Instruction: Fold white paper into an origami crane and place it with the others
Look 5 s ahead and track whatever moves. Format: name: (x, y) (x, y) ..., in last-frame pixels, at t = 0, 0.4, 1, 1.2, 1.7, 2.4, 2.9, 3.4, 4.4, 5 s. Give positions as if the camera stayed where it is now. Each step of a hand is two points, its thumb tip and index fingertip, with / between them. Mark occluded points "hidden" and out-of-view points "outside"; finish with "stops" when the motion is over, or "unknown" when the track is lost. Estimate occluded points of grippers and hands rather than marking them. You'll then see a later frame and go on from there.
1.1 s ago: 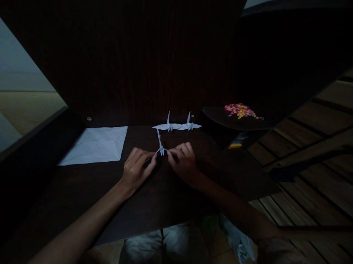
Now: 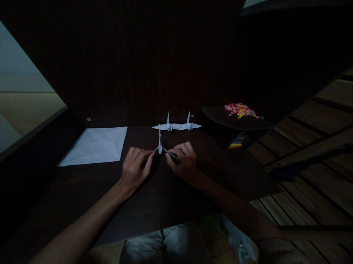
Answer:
white origami crane: (160, 147) (161, 149) (160, 150) (159, 150) (155, 143) (159, 147) (165, 145) (157, 149) (160, 162) (161, 165)
left hand: (151, 156)/(154, 156) (153, 157)/(155, 156) (152, 157)/(154, 157) (151, 154)/(151, 156) (147, 148)/(146, 148) (153, 151)/(151, 151) (146, 145)/(150, 149) (153, 154)/(152, 144) (160, 164)/(159, 161) (161, 167)/(162, 168)
right hand: (168, 155)/(168, 153) (169, 153)/(168, 154) (168, 154)/(167, 156) (167, 153)/(167, 154) (166, 160)/(165, 158) (162, 158)/(164, 157) (171, 154)/(168, 154) (170, 150)/(172, 146) (163, 157)/(167, 160) (163, 160)/(167, 162)

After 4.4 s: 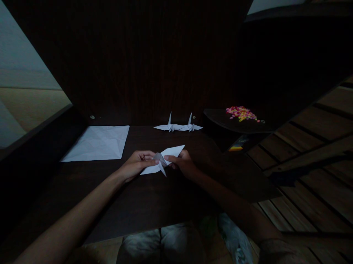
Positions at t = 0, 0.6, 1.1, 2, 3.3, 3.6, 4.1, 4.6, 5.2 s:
white origami crane: (161, 161) (162, 164) (163, 164) (165, 162) (164, 159) (164, 158) (164, 157) (164, 157) (160, 147)
left hand: (161, 163)/(160, 160) (162, 167)/(163, 168) (162, 166)/(163, 166) (161, 167)/(159, 170) (161, 162)/(159, 165) (161, 161)/(159, 164) (161, 164)/(159, 166) (160, 161)/(159, 164) (158, 152)/(158, 153)
right hand: (165, 156)/(168, 160) (165, 159)/(168, 162) (165, 161)/(168, 161) (171, 158)/(170, 159) (170, 152)/(169, 154) (169, 152)/(169, 155) (170, 152)/(170, 151) (169, 149)/(170, 154) (169, 152)/(169, 148)

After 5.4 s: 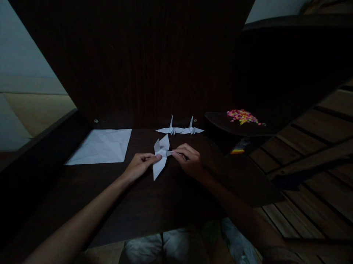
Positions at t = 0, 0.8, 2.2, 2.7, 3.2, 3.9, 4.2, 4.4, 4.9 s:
white origami crane: (163, 153) (164, 153) (164, 153) (164, 153) (167, 155) (163, 152) (167, 158) stops
left hand: (160, 157)/(160, 160) (153, 155)/(157, 154) (155, 157)/(157, 153) (155, 158)/(157, 154) (156, 152)/(153, 149) (163, 161)/(162, 161) (166, 165)/(166, 167) (166, 166)/(165, 168) (165, 167)/(162, 170)
right hand: (173, 154)/(171, 154) (173, 156)/(172, 155) (175, 157)/(171, 155) (175, 157)/(171, 155) (176, 153)/(173, 154) (181, 151)/(177, 152) (173, 153)/(174, 155) (171, 156)/(173, 158) (173, 154)/(175, 157)

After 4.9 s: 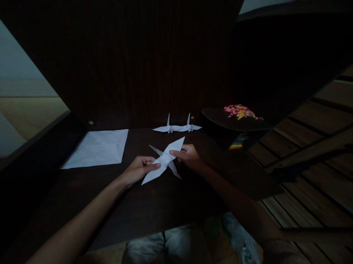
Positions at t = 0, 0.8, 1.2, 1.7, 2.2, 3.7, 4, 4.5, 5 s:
white origami crane: (165, 158) (162, 155) (159, 156) (189, 146) (193, 141) (190, 136) stops
left hand: (163, 166)/(160, 169) (160, 160)/(159, 163) (160, 159)/(159, 160) (157, 153)/(158, 161) (158, 155)/(158, 162) (159, 159)/(158, 163) (157, 159)/(158, 163) (135, 148)/(128, 141) (123, 148)/(116, 149)
right hand: (170, 152)/(173, 156) (174, 144)/(176, 156) (169, 156)/(170, 158) (197, 143)/(197, 148) (199, 139)/(199, 142) (192, 141)/(195, 141) (192, 148)/(197, 152) (185, 158)/(187, 163) (185, 158)/(186, 163)

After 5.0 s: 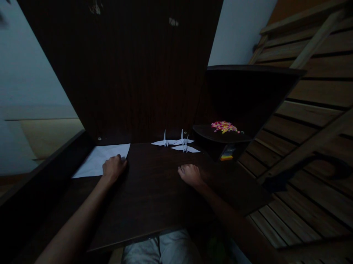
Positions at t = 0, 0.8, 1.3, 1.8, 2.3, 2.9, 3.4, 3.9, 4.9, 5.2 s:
white paper sheet: (104, 160) (107, 154) (147, 170) (154, 164) (150, 174) (154, 185) (156, 189) (155, 175) (165, 171) (164, 171)
left hand: (125, 160)/(119, 162) (125, 154)/(125, 155) (162, 170)/(156, 172) (140, 159)/(140, 158) (145, 162)/(144, 163) (147, 162)/(147, 162) (146, 161)/(145, 165) (152, 171)/(153, 169) (143, 167)/(147, 164) (145, 165)/(146, 164)
right hand: (180, 168)/(182, 173) (168, 164)/(171, 170) (164, 164)/(163, 159) (173, 154)/(173, 150) (164, 171)/(159, 165) (161, 180)/(161, 175) (160, 177)/(162, 178) (162, 170)/(164, 171) (170, 164)/(165, 163) (168, 163)/(163, 160)

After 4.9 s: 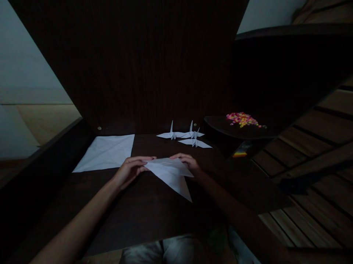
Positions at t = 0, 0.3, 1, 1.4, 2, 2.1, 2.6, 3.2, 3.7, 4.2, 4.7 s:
white paper sheet: (173, 172) (172, 171) (162, 159) (160, 161) (159, 169) (160, 171) (161, 169) (160, 171) (163, 175) (167, 164) (170, 163)
left hand: (147, 163)/(151, 160) (149, 161)/(151, 160) (153, 172)/(154, 161) (162, 167)/(165, 170) (162, 166)/(167, 168) (163, 167)/(168, 169) (159, 164)/(158, 165) (156, 162)/(154, 165) (154, 161)/(154, 168) (156, 161)/(159, 162) (156, 165)/(161, 159)
right hand: (178, 160)/(172, 159) (175, 160)/(169, 156) (175, 155)/(176, 151) (179, 151)/(177, 153) (172, 156)/(171, 168) (176, 154)/(170, 159) (178, 152)/(174, 159) (177, 154)/(181, 167) (184, 149)/(183, 162) (169, 164)/(168, 163) (173, 161)/(171, 160)

